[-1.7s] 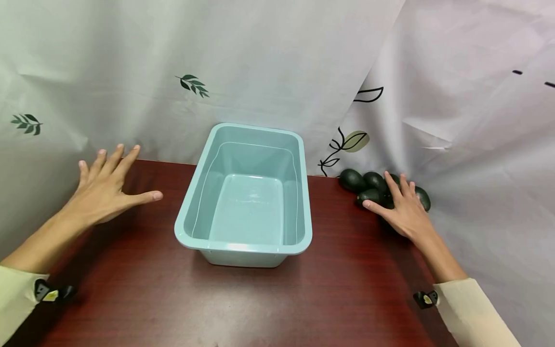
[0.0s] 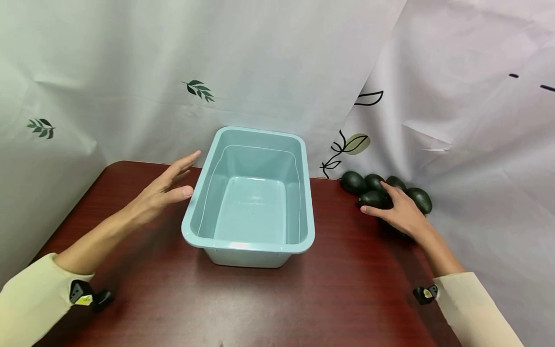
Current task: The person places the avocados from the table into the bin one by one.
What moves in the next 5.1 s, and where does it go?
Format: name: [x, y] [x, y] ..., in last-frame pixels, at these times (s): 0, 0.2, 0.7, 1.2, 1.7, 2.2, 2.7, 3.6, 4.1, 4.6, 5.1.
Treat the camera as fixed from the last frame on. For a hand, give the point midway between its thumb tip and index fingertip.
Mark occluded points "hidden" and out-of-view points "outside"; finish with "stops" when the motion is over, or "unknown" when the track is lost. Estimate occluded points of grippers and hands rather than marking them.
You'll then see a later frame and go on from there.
dark green avocado: [374, 200] [374, 200] [374, 200] [371, 200] [369, 200] [366, 198] [365, 199] [361, 194] [359, 189] [357, 186] [352, 182]
left hand: [187, 169] [191, 171] [197, 177] stops
right hand: [372, 195] [373, 197] [374, 197] [372, 198] [371, 200] [368, 199] [366, 198] [362, 193] [360, 190] [358, 188] [354, 184]

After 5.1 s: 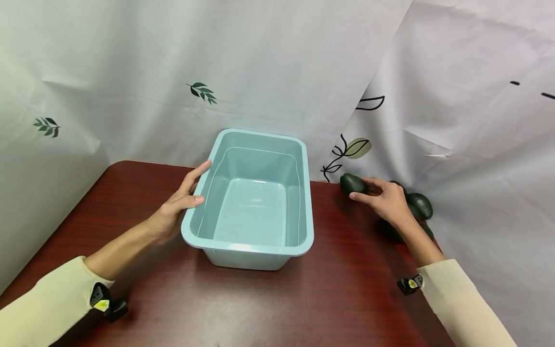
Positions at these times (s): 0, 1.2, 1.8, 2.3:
dark green avocado: [353, 185] [341, 171] [334, 162] [327, 158]
right hand: [354, 187] [340, 171] [335, 162] [328, 158]

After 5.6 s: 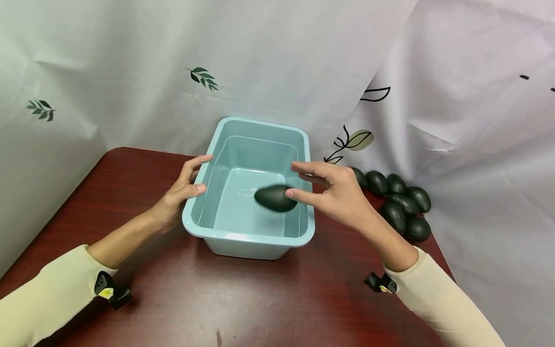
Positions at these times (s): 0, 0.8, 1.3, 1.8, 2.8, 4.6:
right hand: [287, 182] [303, 180] [319, 177] [332, 179] [351, 182] [380, 187]

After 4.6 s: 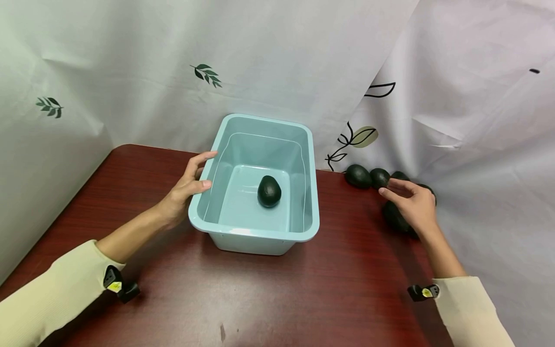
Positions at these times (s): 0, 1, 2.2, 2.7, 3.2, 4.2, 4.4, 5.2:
dark green avocado: [396, 218] [396, 218] [383, 212] [379, 209] [376, 206] [363, 196] [360, 193] [349, 185]
right hand: [385, 184] [401, 198] [385, 208] [382, 206] [379, 203] [363, 193] [359, 191] [349, 183]

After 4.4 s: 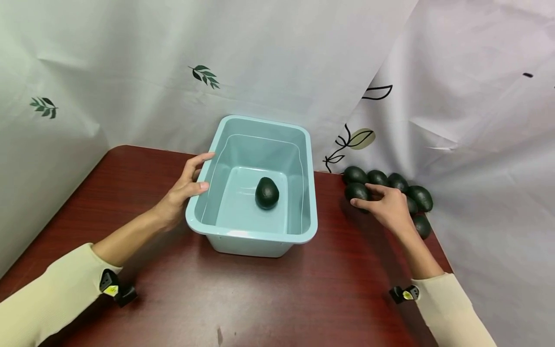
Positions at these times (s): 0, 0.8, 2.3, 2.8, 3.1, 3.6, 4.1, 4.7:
dark green avocado: [358, 195] [348, 187] [341, 170] [347, 163] [347, 160] [337, 156] [326, 158] [315, 159]
right hand: [357, 192] [347, 184] [340, 168] [345, 160] [343, 157] [332, 153] [322, 156] [310, 158]

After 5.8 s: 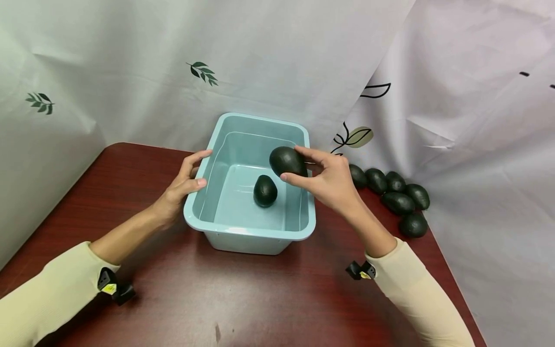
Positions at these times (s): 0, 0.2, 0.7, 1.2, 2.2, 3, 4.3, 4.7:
dark green avocado: [288, 163] [289, 166] [253, 201] stops
right hand: [284, 162] [284, 164] [290, 165] [295, 167] [310, 167] [326, 165] [341, 169] [352, 175]

